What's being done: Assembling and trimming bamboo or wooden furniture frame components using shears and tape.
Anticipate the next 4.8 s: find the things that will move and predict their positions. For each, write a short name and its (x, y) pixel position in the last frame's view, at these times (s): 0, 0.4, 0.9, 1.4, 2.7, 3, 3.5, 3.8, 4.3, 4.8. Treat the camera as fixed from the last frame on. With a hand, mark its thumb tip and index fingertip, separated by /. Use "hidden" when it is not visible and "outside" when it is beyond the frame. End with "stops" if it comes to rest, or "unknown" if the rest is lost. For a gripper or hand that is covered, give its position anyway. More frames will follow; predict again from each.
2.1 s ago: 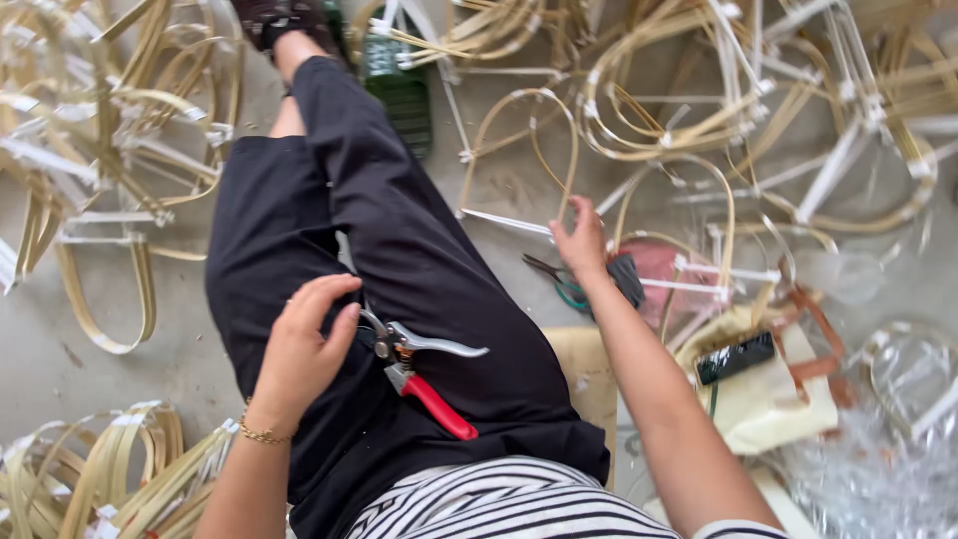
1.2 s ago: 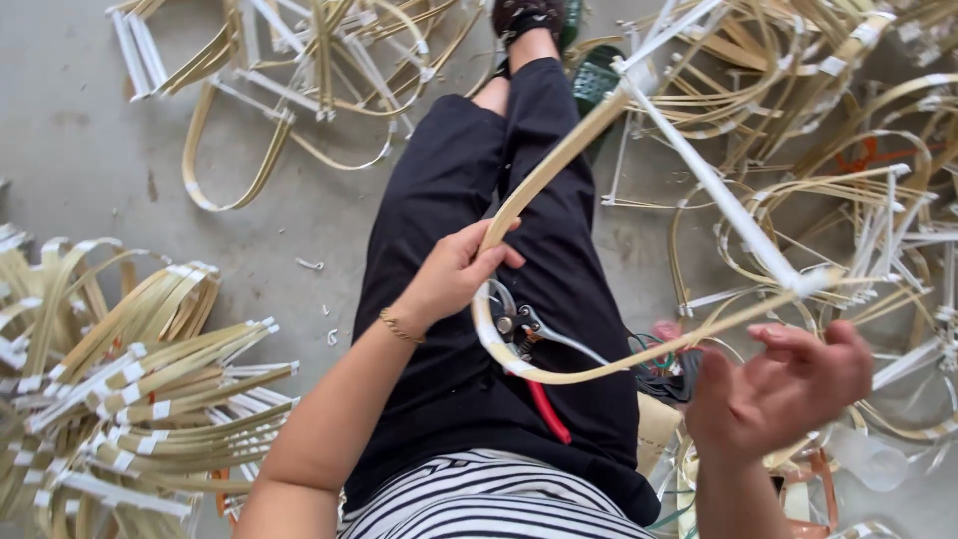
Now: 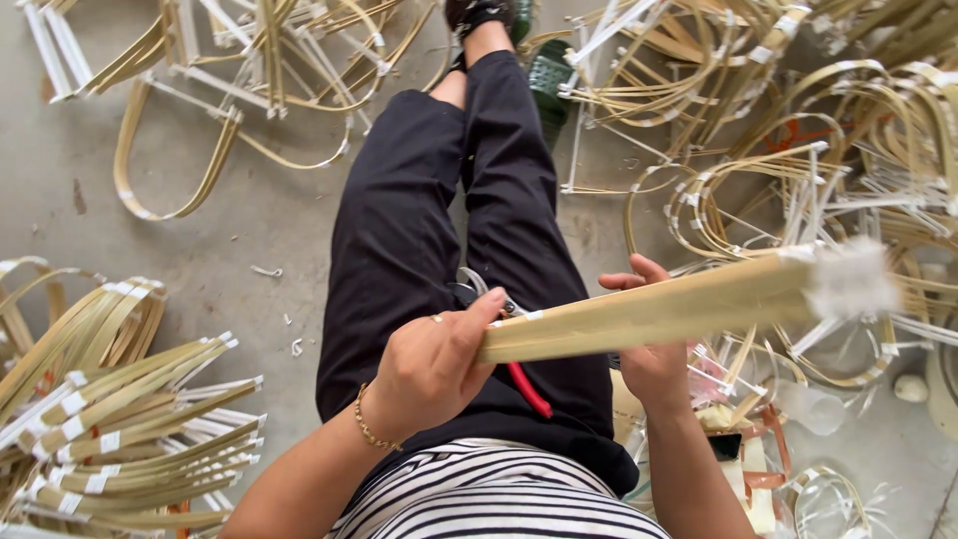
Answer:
red-handled pruning shears: (506, 332) (506, 332) (506, 332) (506, 332) (554, 364) (553, 356) (545, 358) (525, 340) (530, 282) (511, 253)
U-shaped bamboo frame with white crossbars: (659, 307) (547, 297) (541, 305) (472, 264) (426, 462) (417, 449) (426, 447) (423, 435) (408, 378) (420, 374)
left hand: (496, 337)/(495, 289) (457, 269)/(450, 231) (448, 237)/(451, 234) (370, 179)/(390, 208) (484, 326)/(483, 341) (480, 320)/(480, 354) (478, 318)/(476, 354) (465, 311)/(464, 344) (447, 254)/(457, 278) (441, 283)/(458, 247)
right hand: (617, 309)/(637, 263) (624, 320)/(618, 281) (599, 373)/(608, 333) (548, 354)/(553, 285) (559, 418)/(557, 388) (570, 419)/(545, 330) (549, 405)/(538, 320) (534, 375)/(525, 325) (536, 332)/(535, 308) (511, 327)/(487, 273)

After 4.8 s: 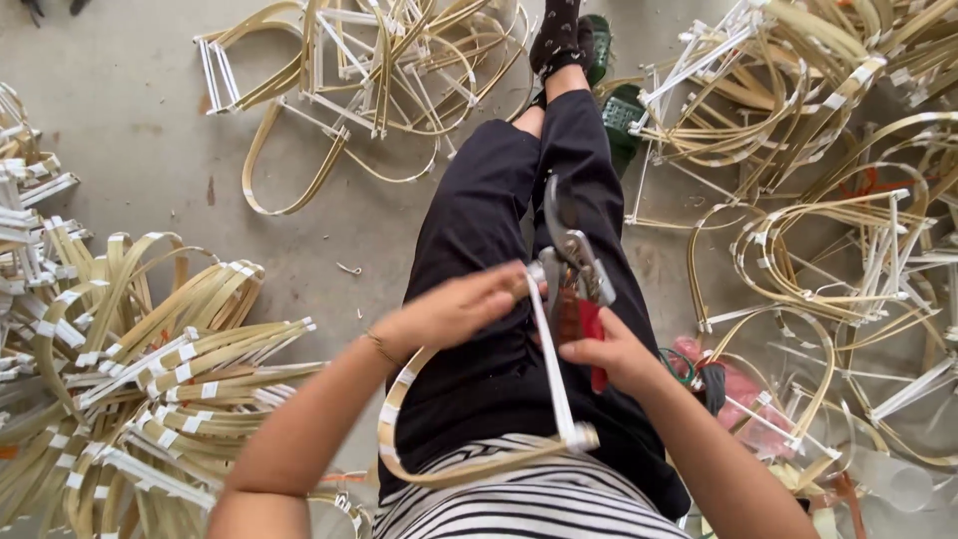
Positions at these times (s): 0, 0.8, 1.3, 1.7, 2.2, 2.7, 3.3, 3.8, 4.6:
red-handled pruning shears: (578, 280) (610, 316) (587, 338) (589, 362) (589, 362) (625, 370) (673, 343) (622, 386) (620, 381)
U-shaped bamboo frame with white crossbars: (482, 386) (493, 343) (484, 381) (489, 416) (492, 423) (492, 375) (435, 390) (481, 447) (507, 445)
left hand: (509, 302)/(527, 271) (493, 238)/(501, 222) (559, 388)/(581, 348) (584, 466)/(580, 432) (579, 470)/(574, 448) (579, 383)/(610, 355) (507, 274)/(534, 246) (553, 343)/(571, 348) (564, 341)/(584, 348)
right hand: (570, 353)/(550, 300) (627, 369)/(639, 312) (601, 366)/(612, 398) (619, 454)/(638, 493) (602, 463)/(623, 495) (619, 386)/(606, 383) (649, 406)/(641, 372) (624, 451)/(606, 351) (622, 423)/(611, 369)

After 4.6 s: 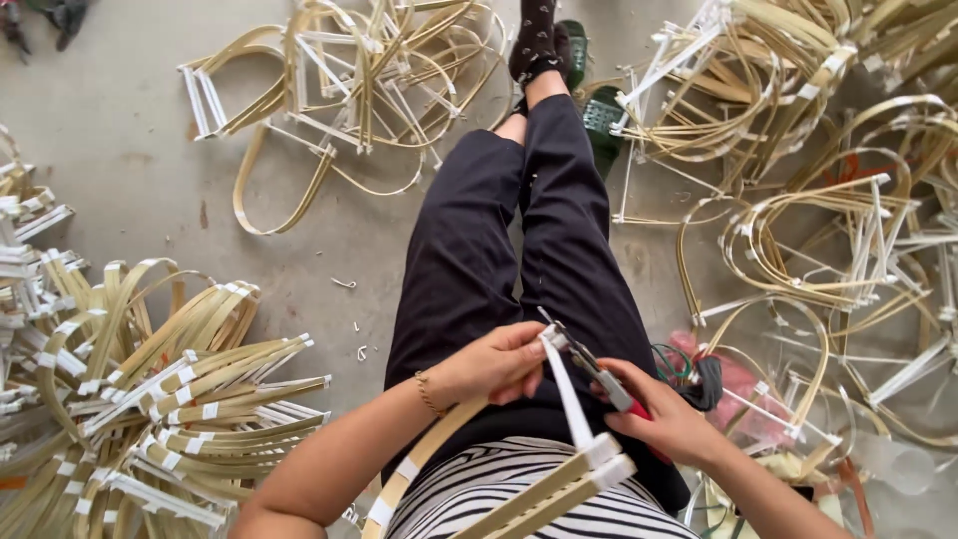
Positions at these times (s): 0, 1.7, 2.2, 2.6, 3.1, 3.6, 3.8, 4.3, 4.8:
red-handled pruning shears: (602, 379) (568, 390) stops
U-shaped bamboo frame with white crossbars: (808, 240) (808, 240) (884, 222) (678, 207) (612, 277) (623, 231) (693, 308) (701, 323) (598, 269)
right hand: (608, 420)/(596, 368) (711, 276)/(722, 265) (746, 268)/(754, 259) (638, 344)/(611, 323) (663, 357)/(674, 312) (688, 304)/(676, 269) (705, 290)/(688, 245) (689, 296)/(659, 263) (659, 344)/(643, 310)

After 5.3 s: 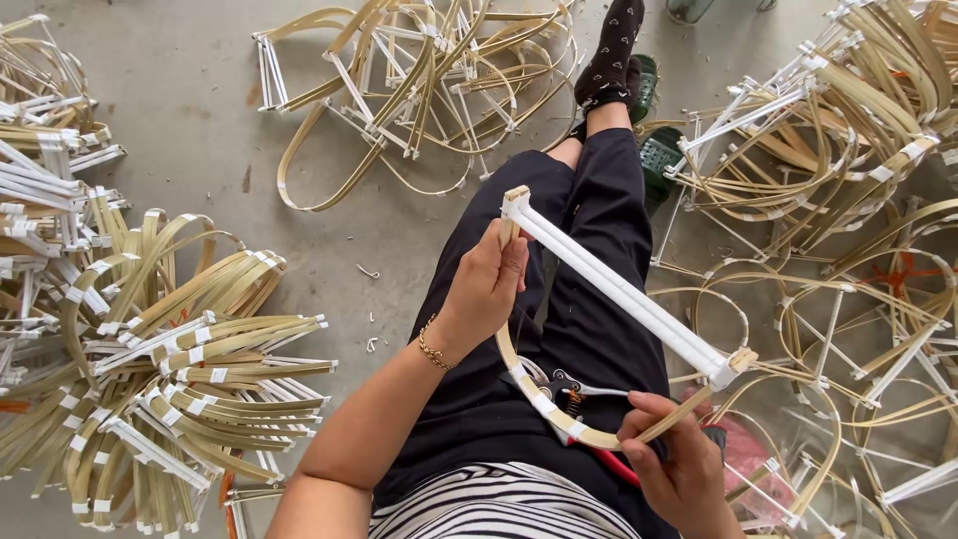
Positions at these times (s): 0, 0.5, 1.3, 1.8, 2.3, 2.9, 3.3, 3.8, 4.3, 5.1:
red-handled pruning shears: (566, 407) (566, 407) (683, 408) (622, 421) (613, 416) (629, 354) (596, 331) (659, 395) (638, 407) (616, 412)
U-shaped bamboo frame with white crossbars: (606, 332) (466, 323) (494, 463) (471, 464) (497, 469) (498, 369) (471, 420) (474, 463) (476, 461) (489, 470)
left hand: (524, 240)/(528, 244) (496, 226)/(508, 227) (564, 362)/(554, 374) (554, 356)/(542, 393) (557, 363)/(539, 398) (483, 263)/(488, 264) (530, 340)/(550, 324) (559, 352)/(553, 369) (552, 348)/(572, 333) (555, 364)/(572, 345)
right hand: (627, 437)/(641, 396) (574, 443)/(606, 356) (639, 467)/(639, 417) (619, 482)/(613, 394) (604, 471)/(596, 387) (605, 409)/(597, 356) (578, 401)/(559, 337) (630, 453)/(628, 404) (617, 478)/(613, 397) (612, 467)/(619, 380)

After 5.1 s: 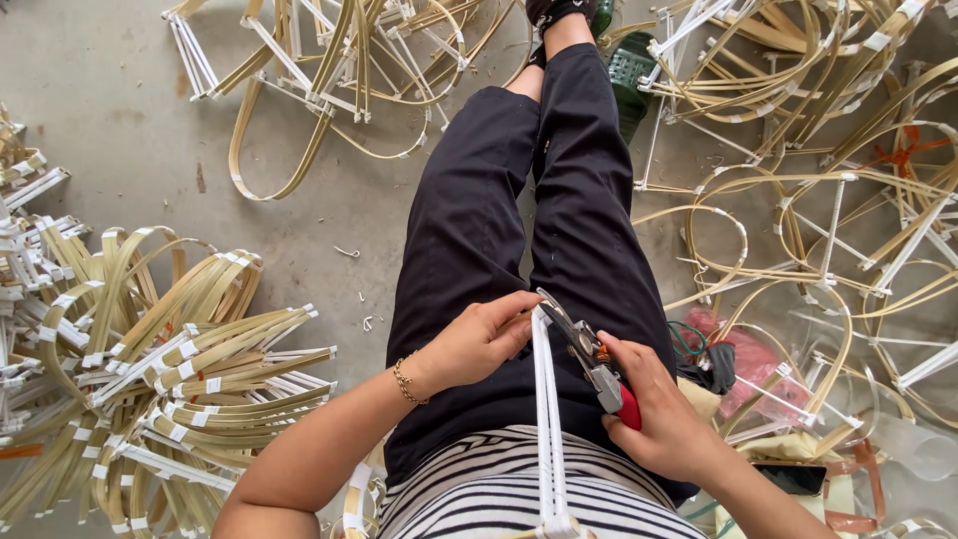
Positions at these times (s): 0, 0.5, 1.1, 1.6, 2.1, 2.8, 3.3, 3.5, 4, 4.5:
red-handled pruning shears: (596, 367) (611, 342) (576, 355) stops
U-shaped bamboo frame with white crossbars: (472, 449) (446, 376) hidden hidden hidden hidden hidden hidden hidden hidden
U-shaped bamboo frame with white crossbars: hidden hidden (727, 279) (678, 214) (618, 185) (676, 331) (649, 230) (630, 250) (600, 308) (489, 310)
left hand: (534, 327)/(549, 304) (445, 222)/(474, 222) (463, 206)/(432, 163) (516, 210)/(509, 202) (520, 234)/(529, 227) (516, 250)/(518, 204) (528, 315)/(537, 296) (525, 312)/(529, 288) (502, 224)/(504, 192) (479, 252)/(489, 211)
right hand: (609, 418)/(603, 331) (605, 384)/(608, 330) (705, 260)/(740, 249) (666, 292)/(657, 273) (682, 338)/(726, 277) (639, 339)/(642, 320) (717, 295)/(716, 259) (711, 288)/(691, 263) (664, 360)/(661, 331) (710, 328)/(691, 294)

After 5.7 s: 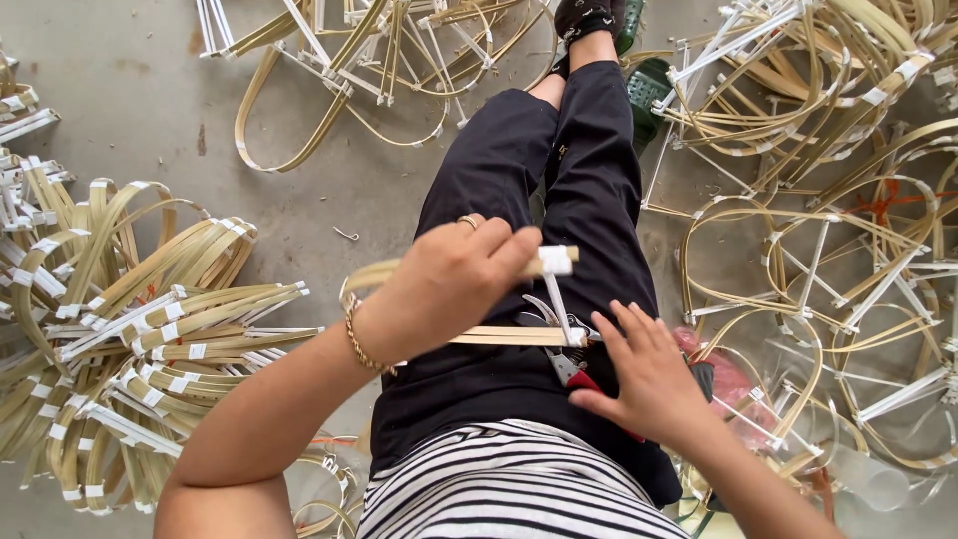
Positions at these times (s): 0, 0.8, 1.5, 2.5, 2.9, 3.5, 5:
red-handled pruning shears: (572, 361) (631, 376) (608, 370) (595, 380) (649, 334) (679, 330) (649, 380)
U-shaped bamboo frame with white crossbars: (472, 299) (486, 437) (491, 441) (468, 412) (481, 317) (500, 329) (475, 439)
left hand: (531, 287)/(535, 243) (550, 314)/(574, 303) (554, 329)/(569, 330) (556, 336)/(567, 342) (496, 214)/(516, 187) (572, 353)/(586, 294) (571, 324)/(588, 315)
right hand: (582, 379)/(596, 320) (631, 450)/(619, 369) (605, 434)/(604, 340) (595, 425)/(589, 389) (606, 388)/(607, 335) (634, 398)/(621, 331) (633, 420)/(636, 376)

